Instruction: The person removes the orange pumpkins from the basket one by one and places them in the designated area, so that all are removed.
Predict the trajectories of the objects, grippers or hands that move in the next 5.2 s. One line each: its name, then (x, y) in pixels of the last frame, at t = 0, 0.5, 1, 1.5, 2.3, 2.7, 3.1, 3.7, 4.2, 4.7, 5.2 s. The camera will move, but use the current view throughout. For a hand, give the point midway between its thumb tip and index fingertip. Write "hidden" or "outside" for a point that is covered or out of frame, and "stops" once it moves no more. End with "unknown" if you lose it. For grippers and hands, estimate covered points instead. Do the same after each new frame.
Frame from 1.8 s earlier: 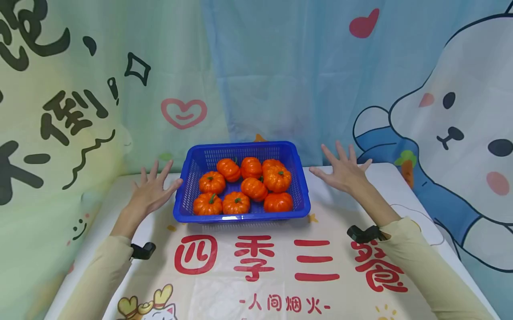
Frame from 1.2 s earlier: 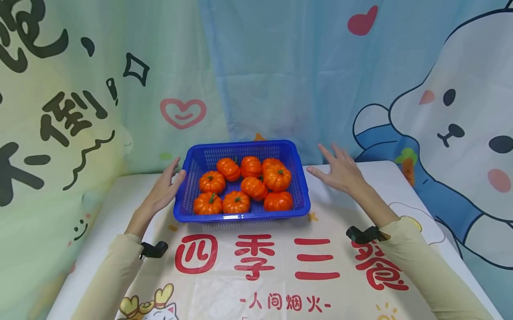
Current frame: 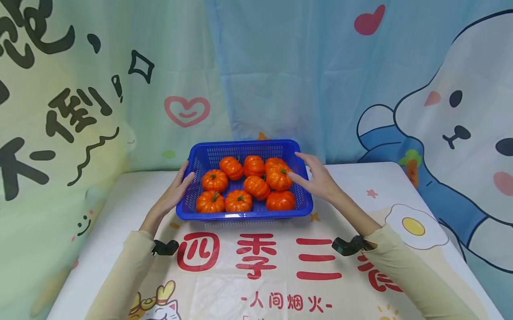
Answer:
small orange pumpkin: (280, 177) (280, 177) (280, 177) (280, 177) (279, 173) (281, 169) (287, 167) (309, 168) (322, 167) (320, 168) (317, 167)
right hand: (297, 164) (292, 166) (290, 167) (286, 172) (283, 171) (284, 168) (291, 166) (314, 166) (326, 165) (324, 166) (321, 166)

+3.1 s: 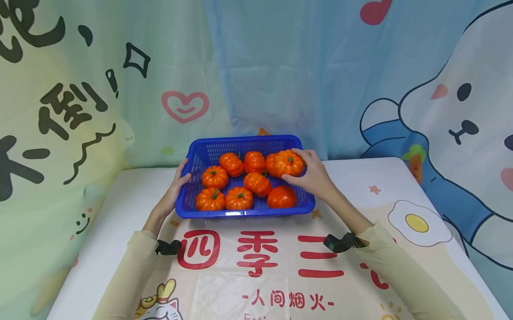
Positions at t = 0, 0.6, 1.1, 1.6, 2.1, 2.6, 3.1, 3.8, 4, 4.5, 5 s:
small orange pumpkin: (289, 164) (311, 165) (324, 164) (322, 164) (319, 164) (321, 167) stops
right hand: (293, 163) (316, 163) (328, 161) (327, 163) (323, 162) (326, 166) (329, 166) (322, 169) (317, 172) (300, 181) (259, 186)

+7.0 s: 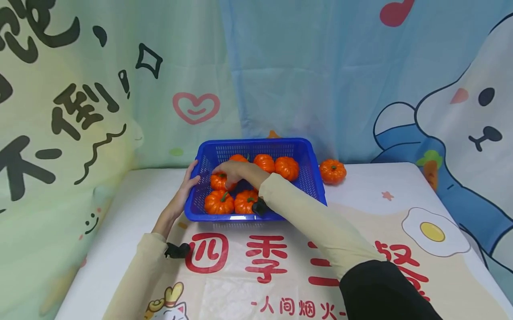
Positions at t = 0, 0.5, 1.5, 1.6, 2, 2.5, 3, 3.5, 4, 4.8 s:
small orange pumpkin: (222, 180) (222, 180) (231, 170) (234, 170) (250, 181) (271, 191) (309, 188) (345, 190) (363, 182) (361, 168)
right hand: (226, 181) (225, 181) (232, 169) (237, 170) (251, 181) (272, 190) (310, 185) (346, 186) (361, 178) (362, 164)

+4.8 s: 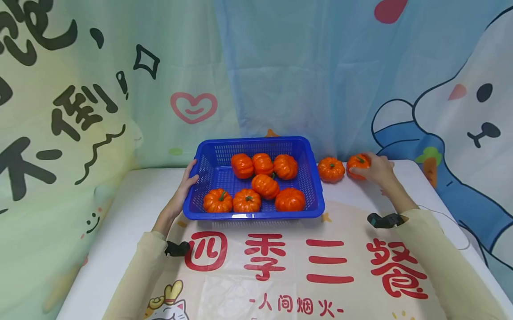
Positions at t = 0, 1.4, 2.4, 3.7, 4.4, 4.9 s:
right hand: (361, 162) (365, 162) (349, 164) (284, 177) (270, 177) (268, 180)

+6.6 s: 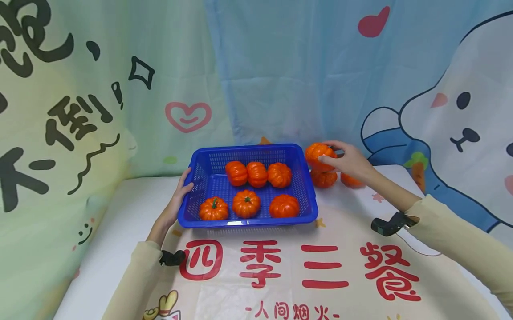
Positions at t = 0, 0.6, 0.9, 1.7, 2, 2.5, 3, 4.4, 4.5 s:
small orange pumpkin: (320, 157) (333, 155) (341, 153) (358, 157) (364, 156) (384, 156) (387, 167) (385, 173) (385, 173)
right hand: (325, 151) (338, 146) (344, 146) (366, 144) (372, 149) (388, 153) (392, 165) (391, 150) (381, 149)

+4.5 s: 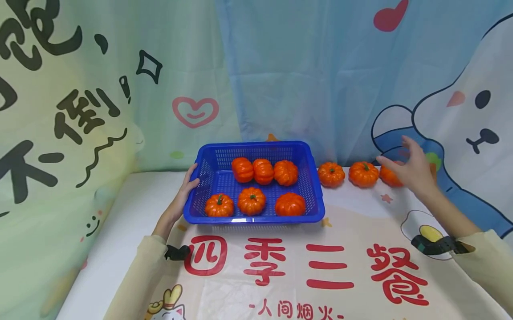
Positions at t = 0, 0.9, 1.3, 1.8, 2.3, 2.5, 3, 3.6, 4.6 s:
small orange pumpkin: (243, 170) (243, 170) (243, 170) (243, 170) (238, 171) (237, 171) (236, 171) (239, 164) (348, 169)
right hand: (392, 148) (317, 185) (283, 186) (247, 170) (240, 167) (239, 168) (237, 167) (243, 161) (354, 169)

